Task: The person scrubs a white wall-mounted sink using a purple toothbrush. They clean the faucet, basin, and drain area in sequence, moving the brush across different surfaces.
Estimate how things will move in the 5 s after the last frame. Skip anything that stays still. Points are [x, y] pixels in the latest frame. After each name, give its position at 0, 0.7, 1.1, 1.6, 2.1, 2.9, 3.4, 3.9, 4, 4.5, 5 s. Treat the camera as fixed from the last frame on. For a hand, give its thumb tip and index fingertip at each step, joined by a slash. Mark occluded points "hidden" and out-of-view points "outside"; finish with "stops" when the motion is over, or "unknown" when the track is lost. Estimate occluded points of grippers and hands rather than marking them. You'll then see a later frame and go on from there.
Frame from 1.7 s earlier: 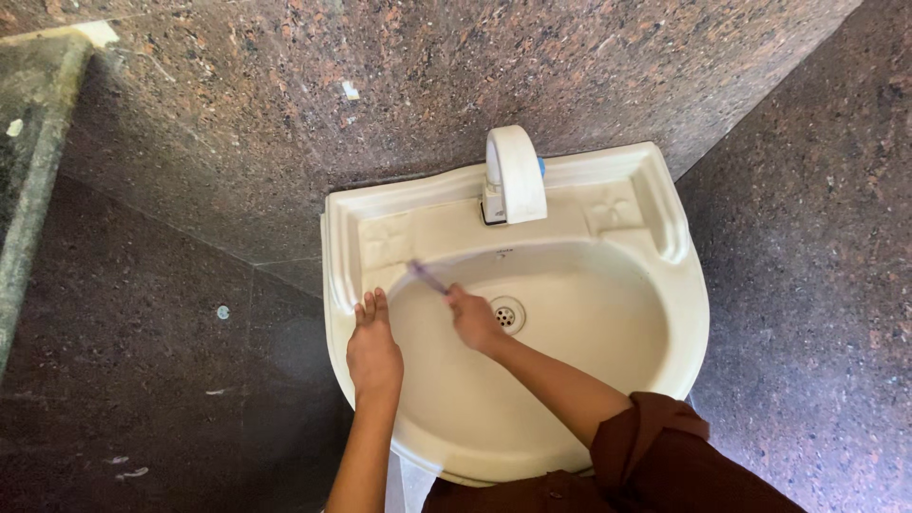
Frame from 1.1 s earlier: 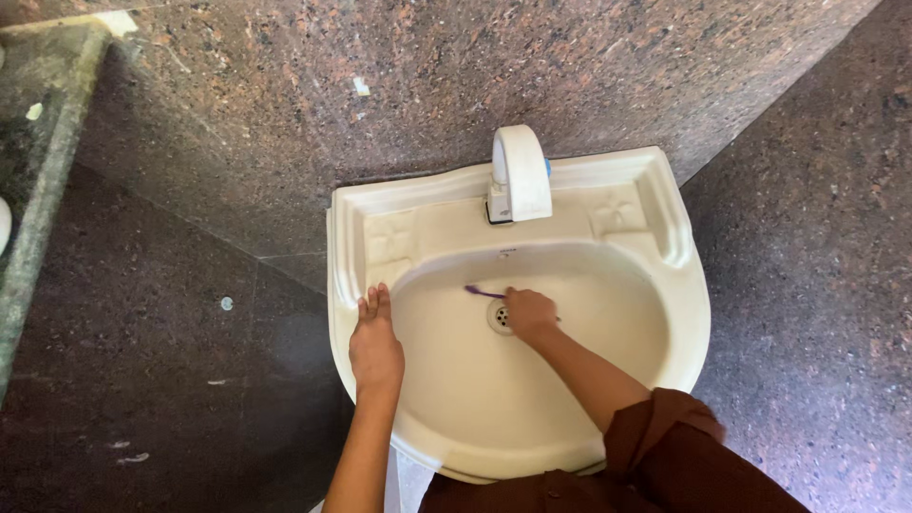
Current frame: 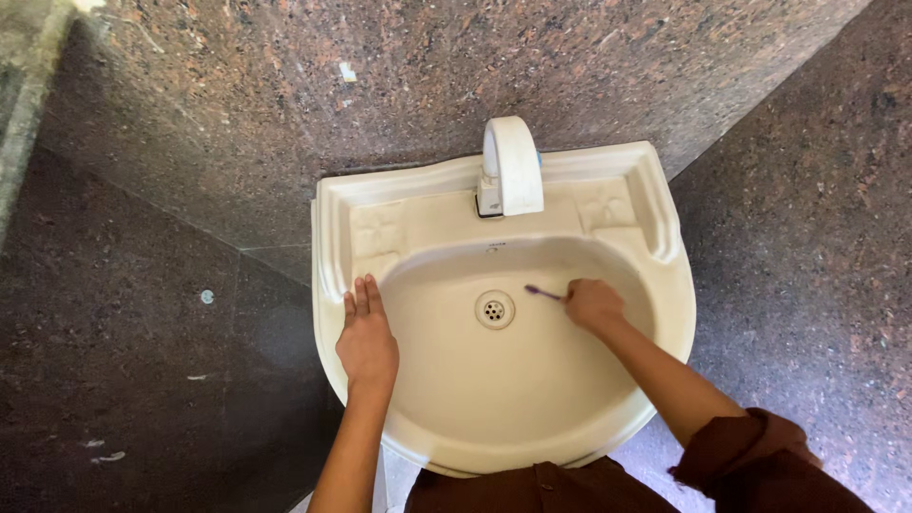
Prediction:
purple toothbrush: [556, 296] [554, 354] [556, 332] [551, 313] [504, 329] [530, 330] [548, 314] [515, 324] [535, 323] [522, 334] [520, 306]
left hand: [366, 332]/[366, 278] [397, 299]/[403, 250] [447, 275]/[457, 229] [464, 293]/[471, 257] [452, 371]/[444, 336] [431, 365]/[430, 351] stops
right hand: [562, 302]/[570, 301] [569, 349]/[577, 340] [571, 333]/[568, 331] [559, 321]/[563, 316] [511, 335]/[518, 336] [538, 333]/[548, 333] [559, 313]/[566, 310] [528, 325]/[534, 325] [549, 324]/[556, 325] [536, 334]/[541, 334] [533, 311]/[541, 310]

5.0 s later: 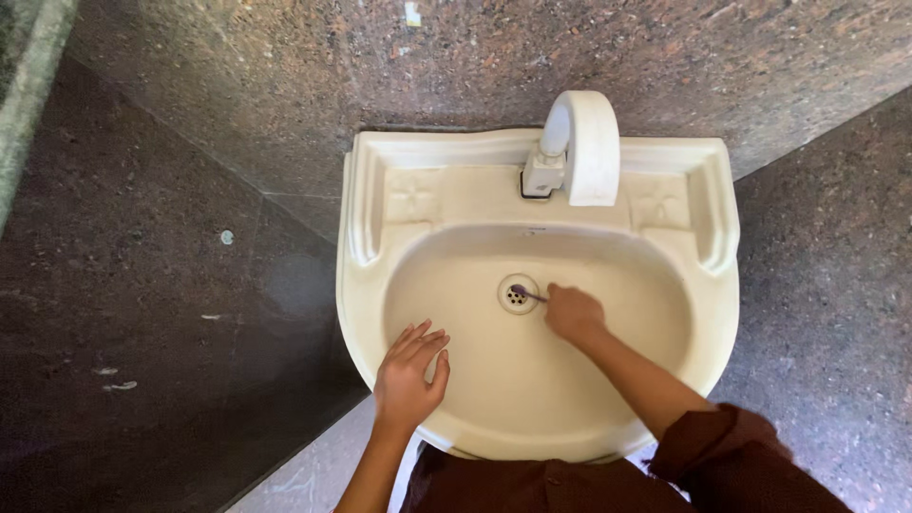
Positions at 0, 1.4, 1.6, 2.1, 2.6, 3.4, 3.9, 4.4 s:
purple toothbrush: [539, 298] [548, 296] [531, 298] [535, 289] [546, 290] [541, 321] [531, 315] [538, 304]
right hand: [552, 305]/[559, 305] [564, 303]/[559, 295] [554, 313]/[537, 298] [561, 308]/[538, 292] [576, 312]/[552, 291] [567, 330]/[540, 319] [560, 331]/[548, 330] [556, 321]/[537, 315]

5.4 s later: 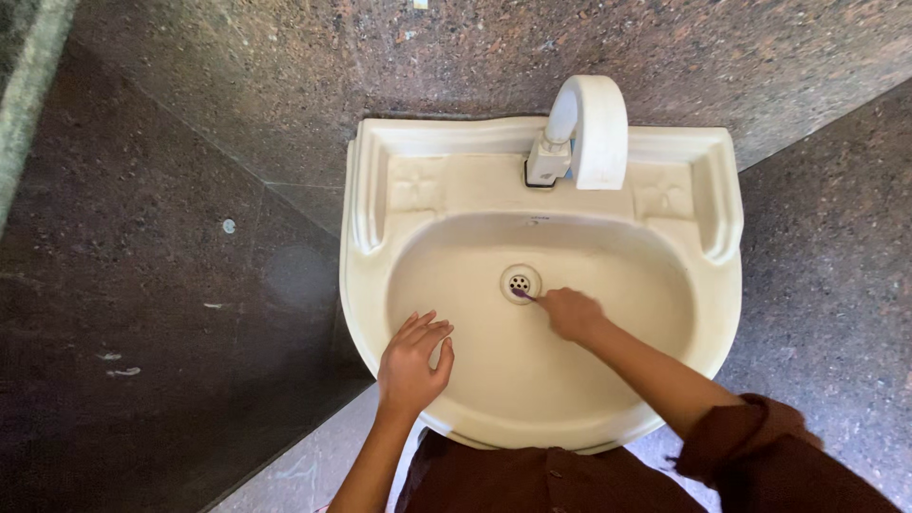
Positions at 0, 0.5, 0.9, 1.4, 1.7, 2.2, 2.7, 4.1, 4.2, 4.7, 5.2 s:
purple toothbrush: [536, 299] [532, 297] [531, 302] [523, 297] [521, 293] [531, 283] [548, 311] [503, 277] [479, 278] [628, 278] [599, 260]
right hand: [557, 307]/[543, 301] [551, 313]/[549, 310] [543, 314]/[539, 307] [550, 325]/[527, 300] [550, 318]/[527, 293] [559, 307]/[530, 280] [563, 329]/[545, 306] [520, 303]/[501, 271] [502, 302]/[483, 272] [641, 294]/[633, 282] [613, 266]/[612, 264]

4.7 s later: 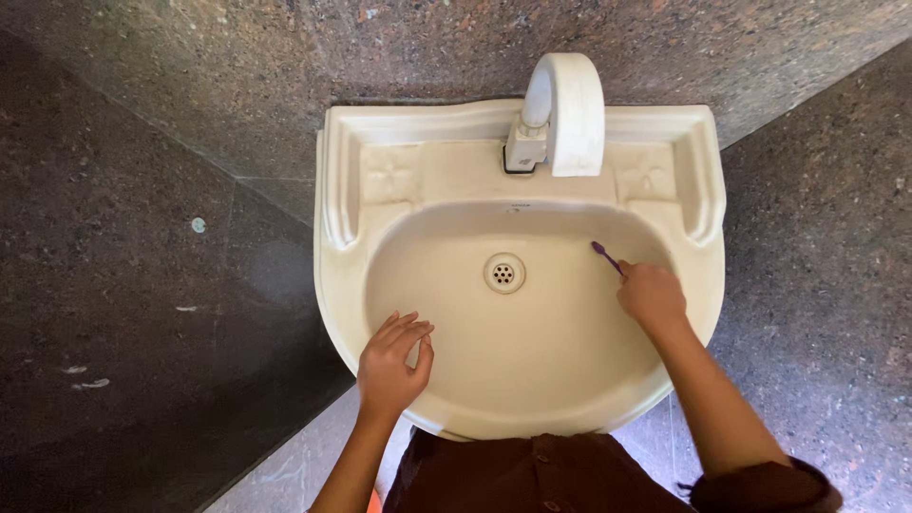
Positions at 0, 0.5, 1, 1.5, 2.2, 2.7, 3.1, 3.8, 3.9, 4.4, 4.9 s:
purple toothbrush: [614, 264] [585, 246] [616, 246] [625, 348] [635, 262] [564, 373] [630, 250] [597, 238] [604, 255] [578, 270] [490, 362]
right hand: [627, 279]/[620, 267] [599, 252]/[597, 250] [642, 259]/[639, 261] [648, 347]/[652, 333] [660, 267]/[656, 272] [584, 371]/[587, 365] [657, 262]/[659, 267] [625, 247]/[625, 252] [626, 257]/[624, 261] [587, 274]/[592, 272] [504, 363]/[512, 360]

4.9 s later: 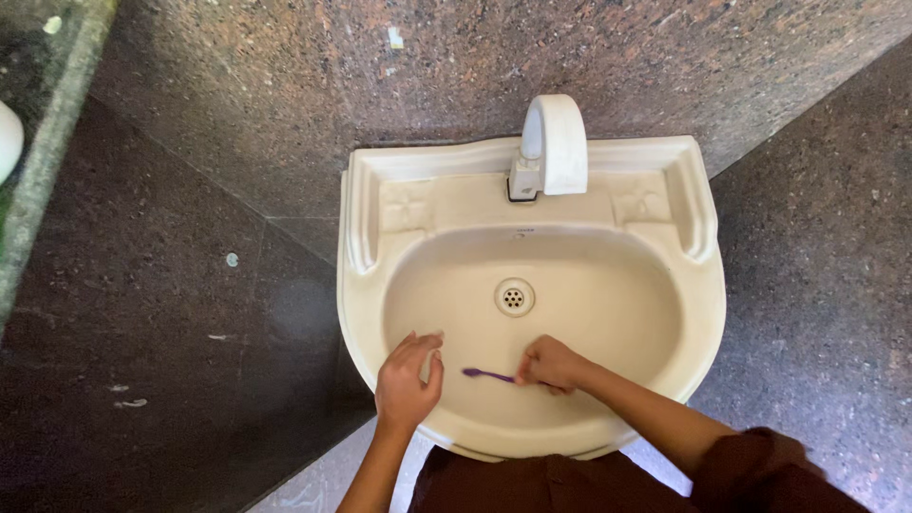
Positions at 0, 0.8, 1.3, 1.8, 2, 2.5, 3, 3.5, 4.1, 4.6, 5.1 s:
purple toothbrush: [503, 378] [530, 360] [506, 308] [454, 330] [479, 293] [444, 330] [563, 295] [479, 346] [574, 297] [574, 310] [556, 395]
left hand: [434, 351]/[437, 332] [434, 352]/[431, 319] [431, 350]/[429, 320] [430, 353]/[419, 313] [429, 354]/[419, 314] [429, 354]/[423, 321] [429, 352]/[428, 325] [428, 353]/[428, 328] stops
right hand: [517, 379]/[525, 376] [553, 356]/[547, 356] [519, 320]/[523, 314] [466, 335]/[471, 332] [485, 299]/[491, 298] [463, 341]/[460, 345] [556, 318]/[558, 328] [493, 360]/[492, 362] [574, 304]/[583, 327] [583, 322]/[584, 325] [580, 397]/[559, 402]

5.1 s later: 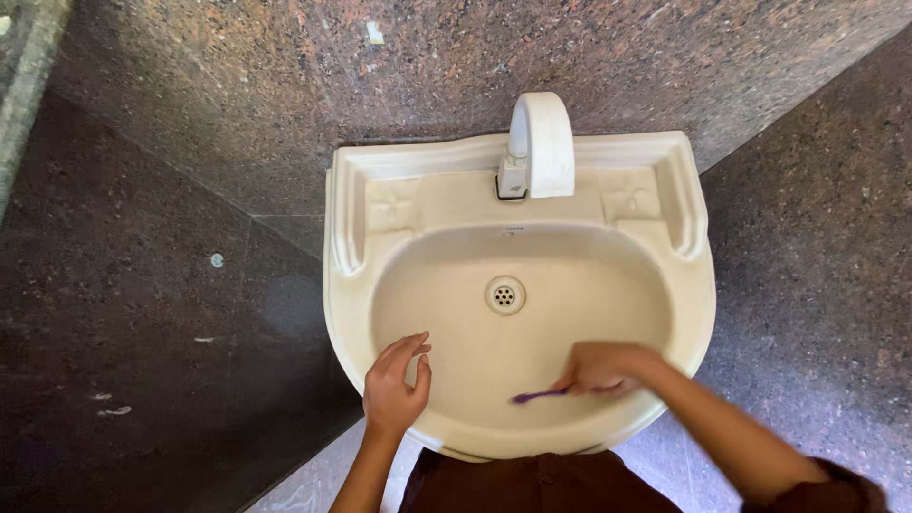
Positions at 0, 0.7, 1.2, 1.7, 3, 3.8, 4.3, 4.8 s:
purple toothbrush: [550, 393] [637, 380] [626, 377] [621, 357] [695, 304] [651, 243] [638, 253] [671, 233]
right hand: [574, 396]/[553, 401] [666, 373]/[649, 374] [639, 380]/[625, 379] [623, 357]/[618, 362] [732, 295]/[715, 300] [675, 267]/[664, 246] [672, 280]/[659, 257] [691, 263]/[678, 240]

